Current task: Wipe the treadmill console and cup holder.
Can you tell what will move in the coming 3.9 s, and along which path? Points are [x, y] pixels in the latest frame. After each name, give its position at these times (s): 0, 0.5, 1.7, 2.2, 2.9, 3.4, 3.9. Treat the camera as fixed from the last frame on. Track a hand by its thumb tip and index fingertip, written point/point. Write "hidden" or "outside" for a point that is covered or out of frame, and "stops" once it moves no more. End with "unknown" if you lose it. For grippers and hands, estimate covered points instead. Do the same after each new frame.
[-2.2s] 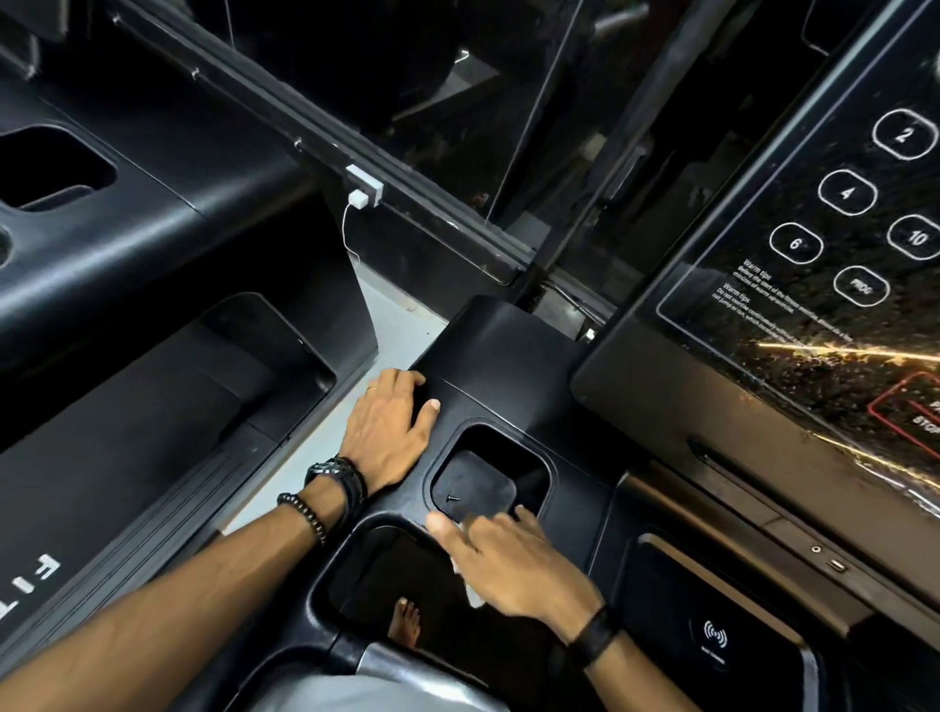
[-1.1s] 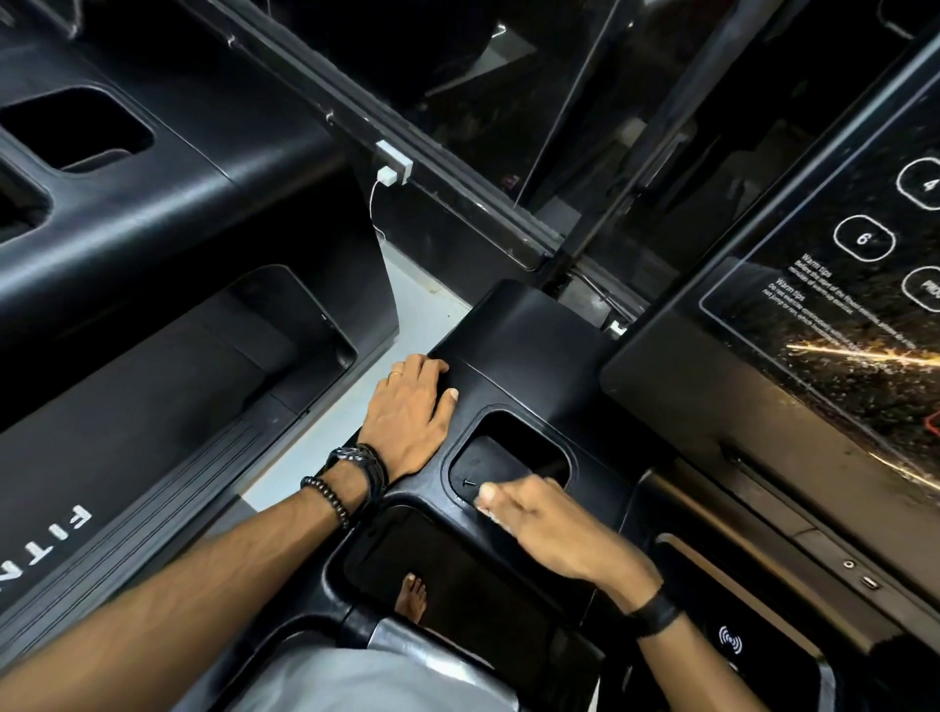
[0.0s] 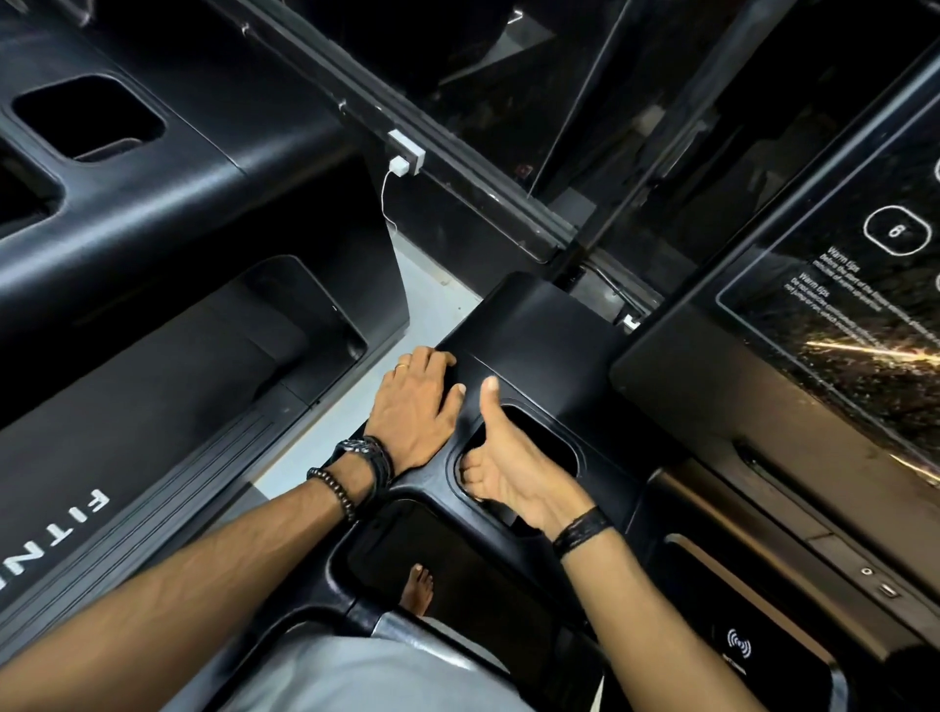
crumpled white tissue: [495, 503] [483, 490] [539, 492] [534, 482] [538, 470] [566, 463] [544, 466]
right hand: [474, 366]/[453, 418] [488, 377]/[462, 421] [472, 506]/[523, 569] [473, 503]/[528, 550] [494, 488]/[536, 524] [509, 487]/[550, 519] [495, 494]/[535, 496]

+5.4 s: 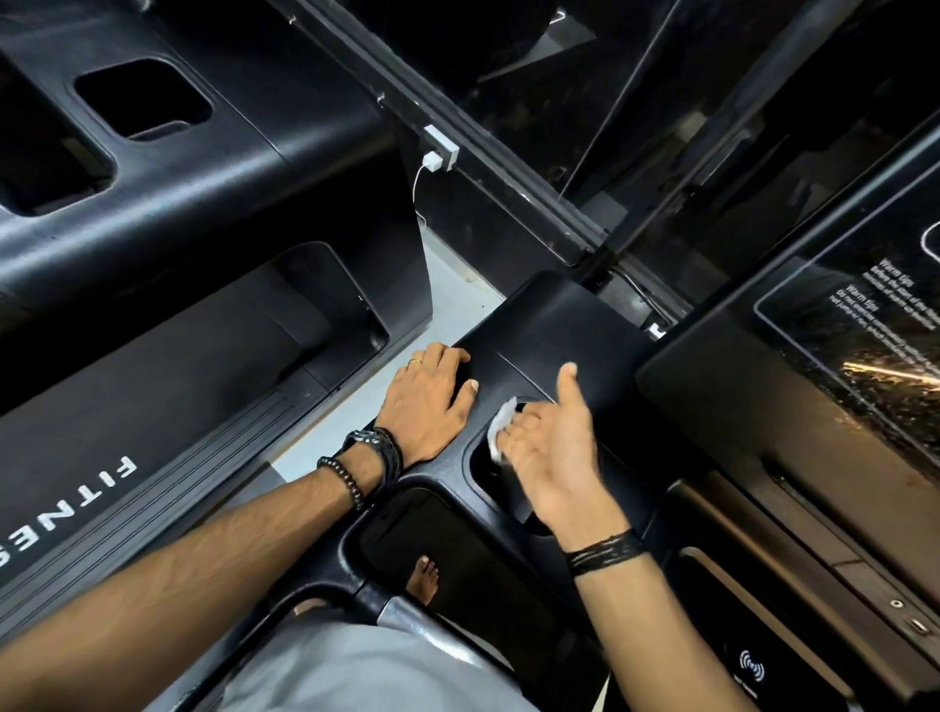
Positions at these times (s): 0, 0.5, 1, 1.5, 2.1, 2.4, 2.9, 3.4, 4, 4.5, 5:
crumpled white tissue: [501, 429] [492, 443] [479, 469] [605, 421] [568, 457] [557, 461] [555, 463] [550, 451] [521, 429] [512, 430] [497, 437]
right hand: [557, 362]/[514, 412] [541, 381]/[511, 403] [477, 458]/[473, 453] [601, 434]/[602, 407] [560, 469]/[598, 409] [558, 460]/[616, 351] [548, 455]/[608, 353] [536, 440]/[589, 332] [520, 426]/[557, 322] [512, 443]/[546, 348] [512, 445]/[511, 438]

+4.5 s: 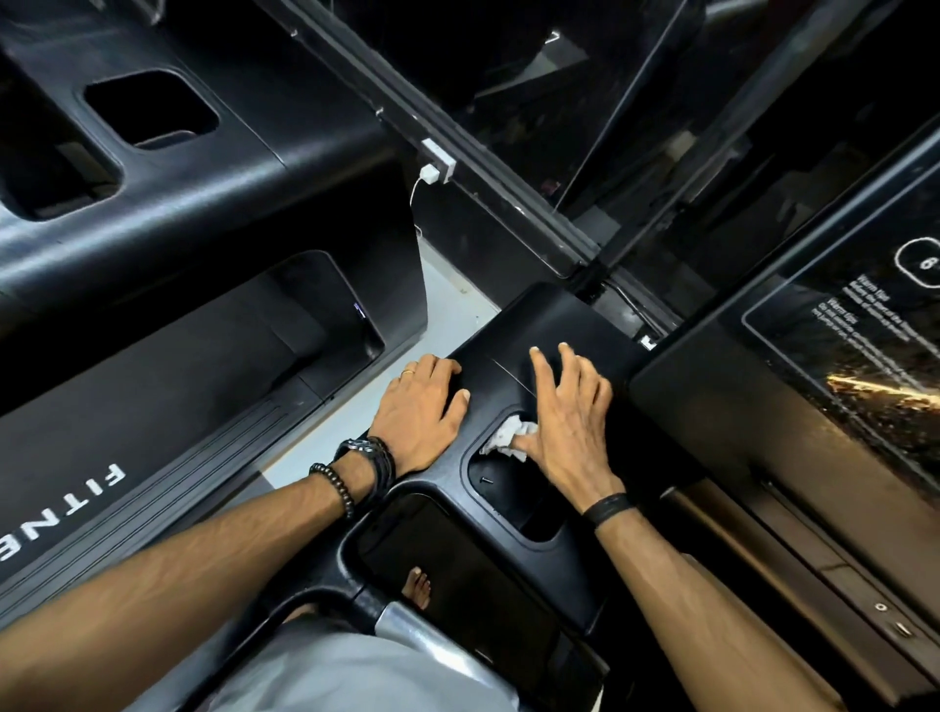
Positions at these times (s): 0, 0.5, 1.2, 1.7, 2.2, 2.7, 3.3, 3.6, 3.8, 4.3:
crumpled white tissue: [510, 437] [494, 444] [499, 465] [495, 485] [496, 465] [514, 508] [500, 504] [494, 491] [491, 483] [484, 486]
right hand: [509, 450]/[543, 357] [509, 452]/[509, 445] [515, 466]/[514, 447] [513, 488]/[506, 494] [518, 487]/[508, 486] [515, 489]/[514, 475] [512, 499]/[491, 508] [498, 499]/[489, 511] [494, 488]/[496, 498] [495, 486]/[488, 498]

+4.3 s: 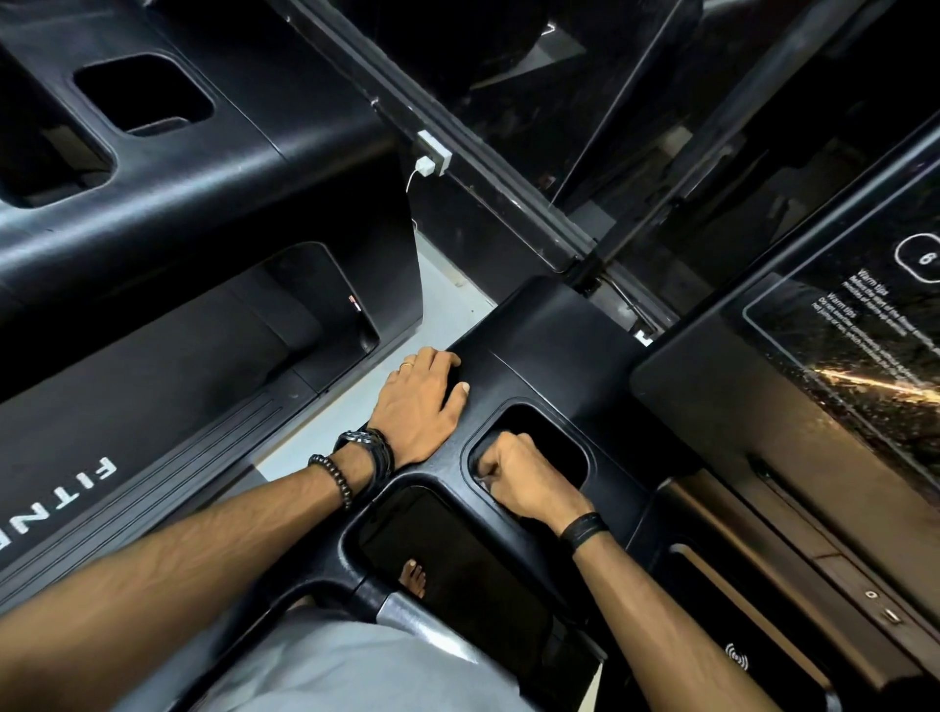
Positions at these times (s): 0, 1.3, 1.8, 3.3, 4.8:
crumpled white tissue: [483, 479] [513, 502] [582, 525] [575, 572] [592, 647]
left hand: [464, 384]/[453, 366] [463, 382]/[453, 364] [462, 384]/[453, 365] [436, 419]/[420, 399] [594, 488]/[592, 473]
right hand: [495, 478]/[487, 490] [524, 498]/[507, 503] [613, 522]/[592, 525] [597, 581]/[589, 588] [581, 651]/[610, 595]

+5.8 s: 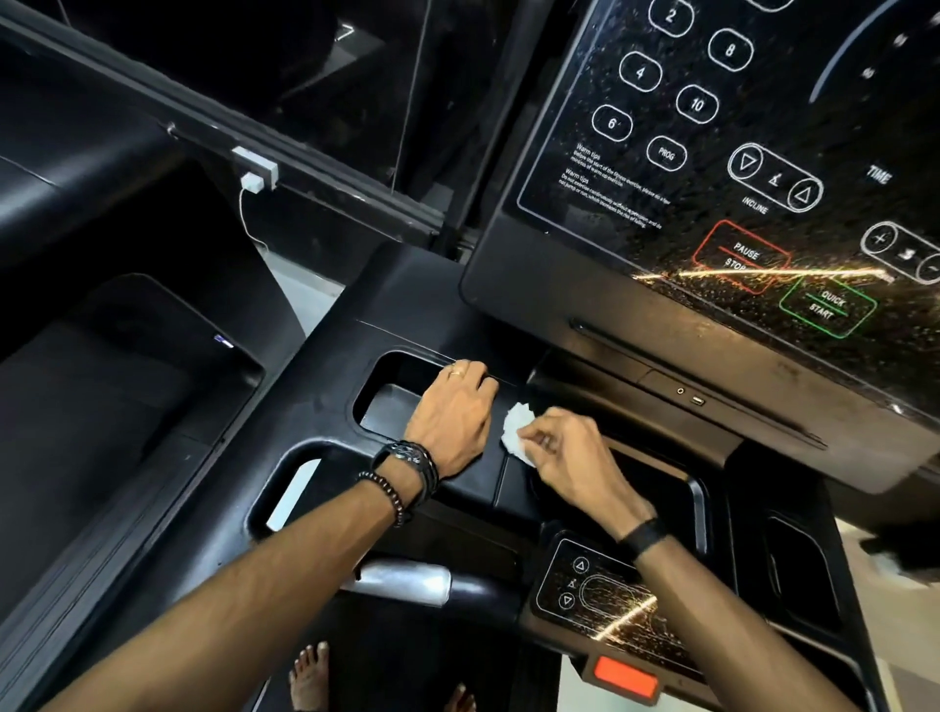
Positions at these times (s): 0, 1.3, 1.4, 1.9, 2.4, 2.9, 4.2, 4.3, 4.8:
crumpled white tissue: [519, 433] [703, 459] [705, 461] [706, 462] [713, 535] [684, 554] [565, 435] [550, 475] [551, 467]
left hand: [481, 405]/[482, 400] [511, 395]/[494, 387] stops
right hand: [526, 447]/[520, 442] [706, 471]/[702, 467] [706, 476]/[702, 474] [729, 483]/[718, 486] [709, 555]/[722, 553] [701, 576]/[704, 578] [585, 442]/[570, 460] [576, 470]/[561, 489] [569, 466]/[555, 479]

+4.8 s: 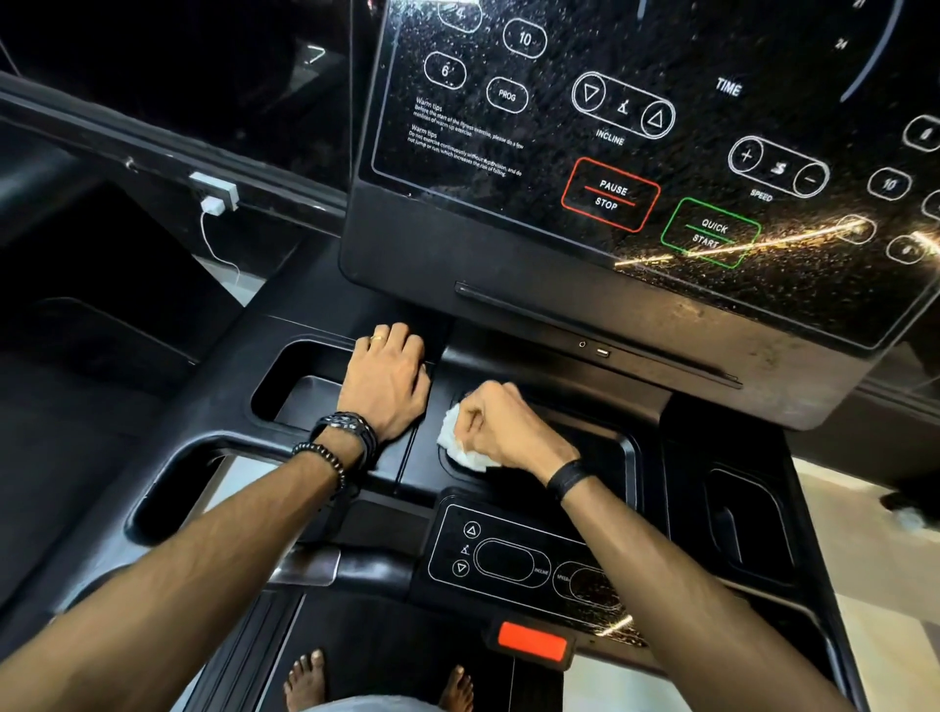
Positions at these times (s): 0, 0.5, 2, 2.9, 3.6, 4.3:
crumpled white tissue: [463, 439] [488, 401] [599, 503] [493, 451] [530, 425] [556, 436]
left hand: [421, 368]/[409, 364] [428, 377]/[417, 365] [428, 384]/[415, 373] [430, 385]/[417, 375] [430, 387]/[417, 376] [436, 391]/[424, 378]
right hand: [482, 436]/[466, 450] [499, 408]/[498, 412] [600, 484]/[589, 492] [501, 437]/[491, 444] [532, 431]/[534, 436] [564, 442]/[559, 446]

